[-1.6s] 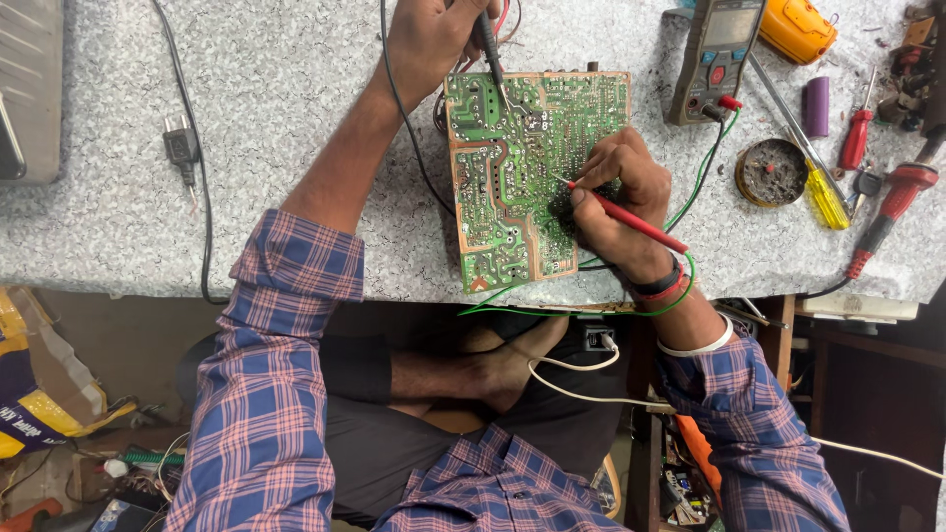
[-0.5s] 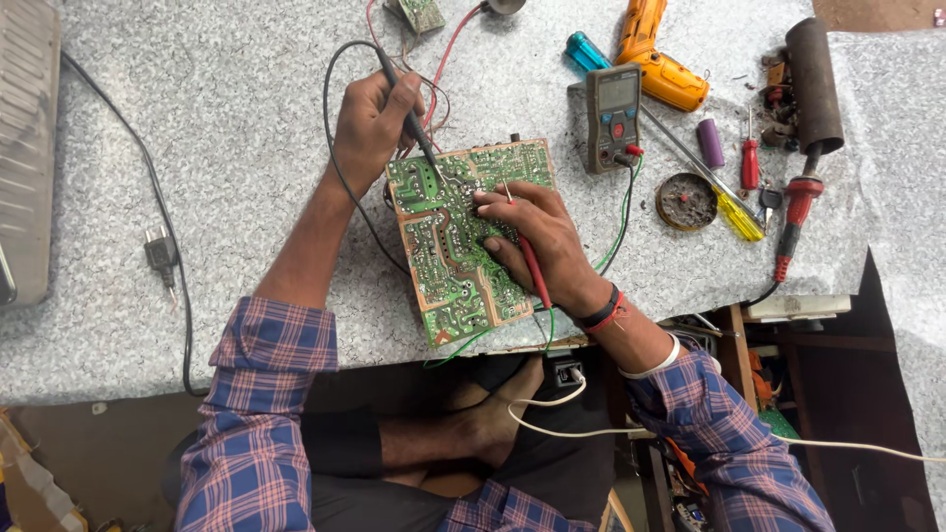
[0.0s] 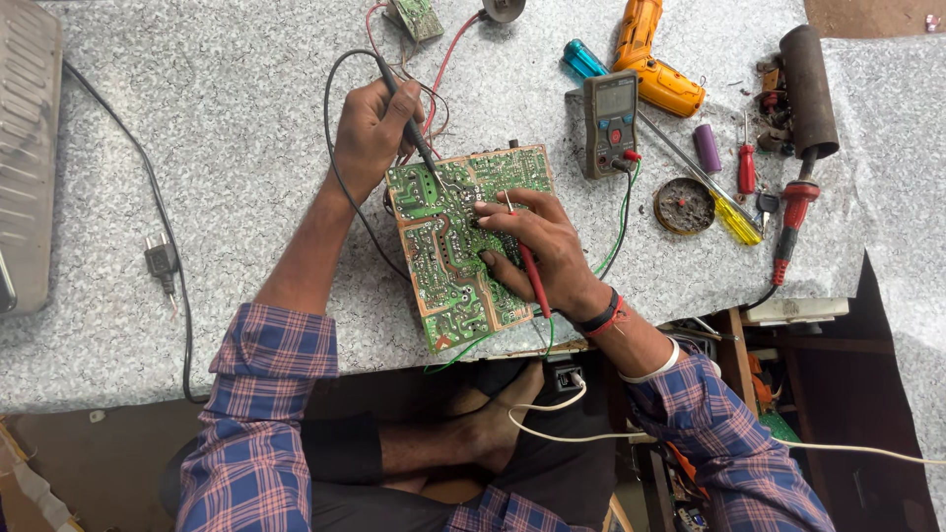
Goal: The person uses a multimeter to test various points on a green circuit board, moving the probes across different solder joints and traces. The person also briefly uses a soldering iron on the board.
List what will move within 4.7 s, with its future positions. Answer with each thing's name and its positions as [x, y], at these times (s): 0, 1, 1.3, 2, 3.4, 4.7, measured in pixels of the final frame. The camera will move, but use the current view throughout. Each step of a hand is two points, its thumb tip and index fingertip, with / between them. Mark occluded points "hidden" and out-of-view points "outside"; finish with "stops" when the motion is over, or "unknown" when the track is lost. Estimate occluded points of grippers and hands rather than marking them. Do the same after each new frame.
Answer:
black multimeter probe: [405, 115] [408, 117] [406, 117] [421, 139] [430, 151] [436, 149]
red multimeter probe: [528, 263] [532, 264] [532, 263] [536, 270] [575, 265] [546, 279]
left hand: [411, 85]/[417, 120] [414, 87]/[419, 120] [413, 88]/[417, 122] [417, 98]/[422, 128] [424, 111]/[431, 132] [430, 107]/[437, 129]
right hand: [485, 257]/[484, 223] [493, 244]/[487, 223] [493, 243]/[489, 217] [495, 249]/[492, 228] [565, 233]/[521, 211] [502, 266]/[497, 247]

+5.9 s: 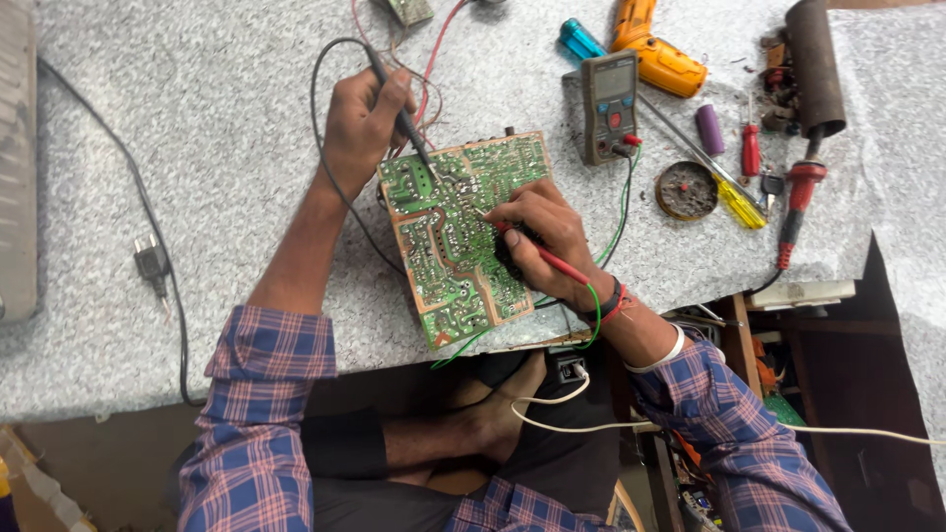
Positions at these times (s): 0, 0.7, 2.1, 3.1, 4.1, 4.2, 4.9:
black multimeter probe: [398, 106] [384, 113] [379, 110] [395, 120] [398, 131] stops
red multimeter probe: [544, 254] [532, 258] stops
left hand: [403, 74]/[408, 110] [389, 79]/[394, 112] [382, 75]/[389, 110] [400, 94]/[419, 117] [402, 119]/[414, 127] [407, 125]/[415, 127] [414, 124]/[419, 124]
right hand: [512, 239]/[495, 216] [501, 242]/[486, 223] [495, 240]/[480, 219] stops

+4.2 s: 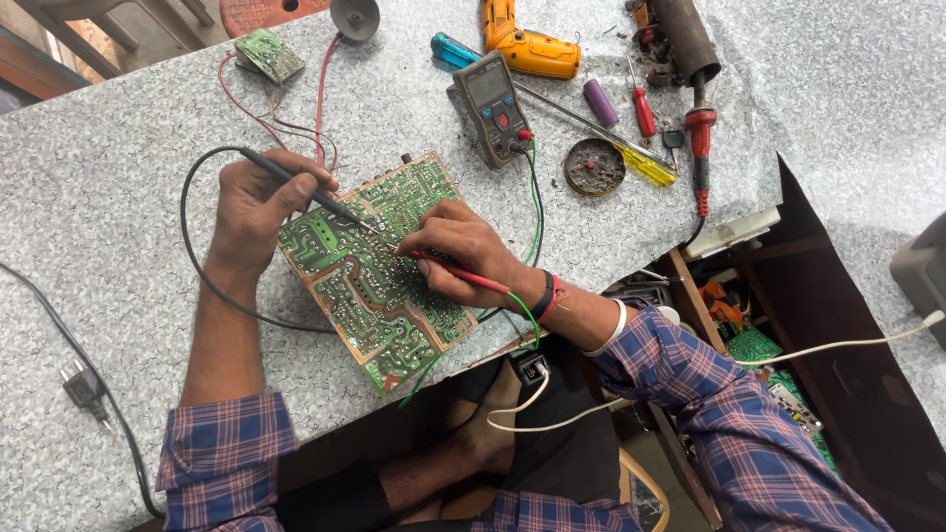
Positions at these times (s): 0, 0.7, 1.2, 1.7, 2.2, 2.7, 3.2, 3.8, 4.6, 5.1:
black multimeter probe: [303, 188] [306, 181] [307, 174] [306, 171] stops
left hand: [311, 179]/[321, 177] [318, 175]/[325, 174] [315, 169]/[324, 165] [318, 169]/[327, 168] [315, 169]/[322, 164] [314, 168]/[321, 163] [313, 165]/[322, 163] [312, 162]/[321, 160] [309, 156]/[320, 158] [304, 152]/[318, 159]

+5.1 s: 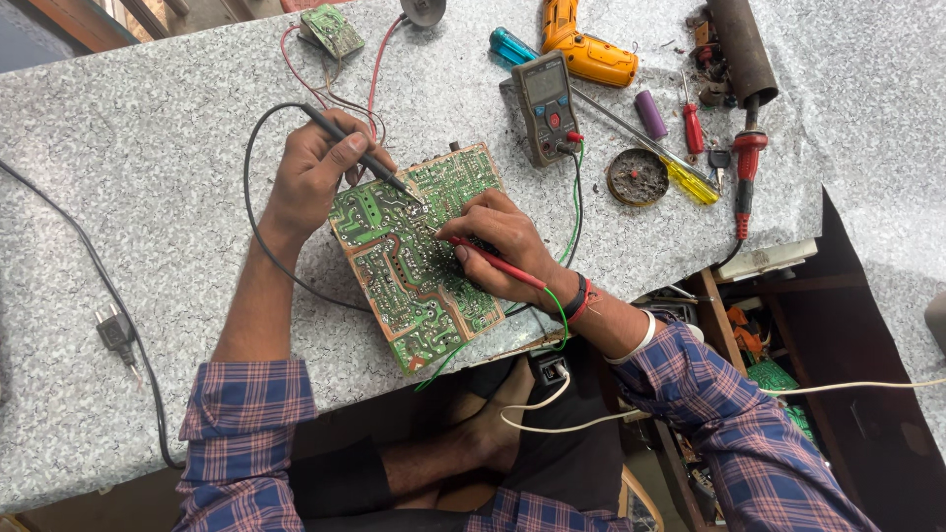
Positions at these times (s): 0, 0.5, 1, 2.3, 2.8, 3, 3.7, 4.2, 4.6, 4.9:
red multimeter probe: [497, 262] [500, 265] [499, 267] [506, 260] [508, 261] [509, 261] [523, 247] [551, 193] [544, 205] [555, 210]
left hand: [360, 136]/[371, 145] [357, 137]/[368, 142] [358, 140]/[367, 143] [370, 136]/[377, 141] [372, 137]/[378, 143] [373, 137]/[379, 143] [374, 138]/[380, 143] stops
right hand: [464, 252]/[444, 235] [465, 256]/[447, 238] [465, 257]/[447, 239] [472, 249]/[454, 232] [474, 246]/[458, 232] [474, 244]/[458, 231] [482, 231]/[470, 218] [518, 170]/[505, 163] [508, 188]/[499, 183] [520, 196]/[508, 197]

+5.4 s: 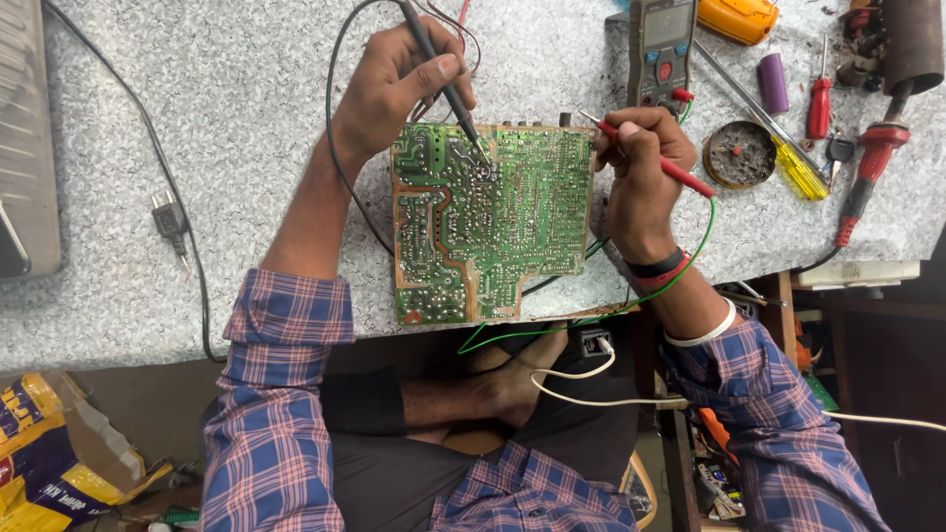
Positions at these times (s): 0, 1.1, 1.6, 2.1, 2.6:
red multimeter probe: [656, 160] [662, 161] [657, 163] [642, 156] [633, 147]
large green circuit board: [489, 220] [495, 210] [497, 211] [502, 205] [505, 197]
right hand: [631, 125]/[613, 122] [633, 130]/[617, 128] [627, 130]/[610, 130] [610, 123]/[599, 115] [597, 122]/[595, 109]

